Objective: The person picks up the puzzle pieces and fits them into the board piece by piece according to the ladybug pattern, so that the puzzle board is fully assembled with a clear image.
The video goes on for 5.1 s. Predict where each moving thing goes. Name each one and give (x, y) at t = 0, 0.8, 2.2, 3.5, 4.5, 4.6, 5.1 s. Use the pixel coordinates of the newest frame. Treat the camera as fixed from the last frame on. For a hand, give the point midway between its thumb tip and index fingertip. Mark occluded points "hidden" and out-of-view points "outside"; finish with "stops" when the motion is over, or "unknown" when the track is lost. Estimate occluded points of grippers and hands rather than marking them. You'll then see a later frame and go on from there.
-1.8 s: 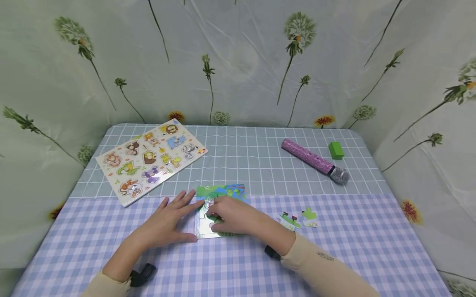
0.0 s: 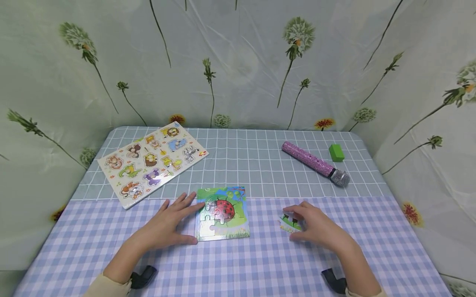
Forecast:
puzzle piece with ladybug legs: (290, 223) (289, 223) (287, 222) (255, 218) (235, 221) (233, 222) (225, 225)
right hand: (284, 228) (282, 228) (282, 227) (254, 221) (235, 225) (233, 225) (226, 229)

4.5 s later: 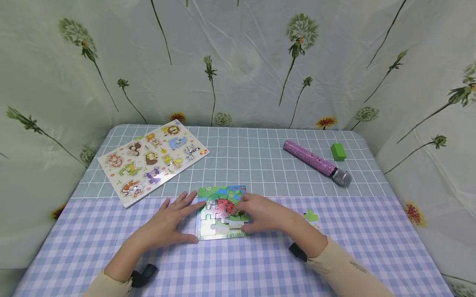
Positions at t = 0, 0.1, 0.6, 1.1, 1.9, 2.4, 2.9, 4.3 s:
puzzle piece with ladybug legs: (237, 220) (234, 221) (226, 224) stops
right hand: (236, 224) (234, 225) (227, 228) (224, 230) (221, 231) (221, 231) (220, 231) (287, 205)

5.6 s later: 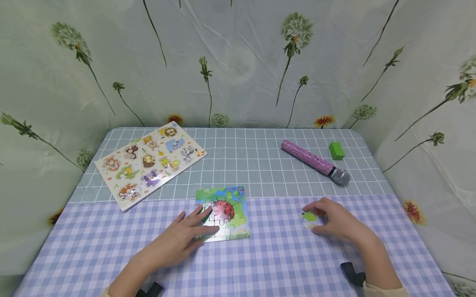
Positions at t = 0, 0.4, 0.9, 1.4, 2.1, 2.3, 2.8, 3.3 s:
green and white puzzle piece: (310, 219) (309, 219) (302, 219) (284, 219) (258, 224) (253, 224) (242, 225) (236, 227)
right hand: (306, 225) (305, 224) (298, 223) (280, 224) (256, 228) (251, 229) (241, 231) (236, 231)

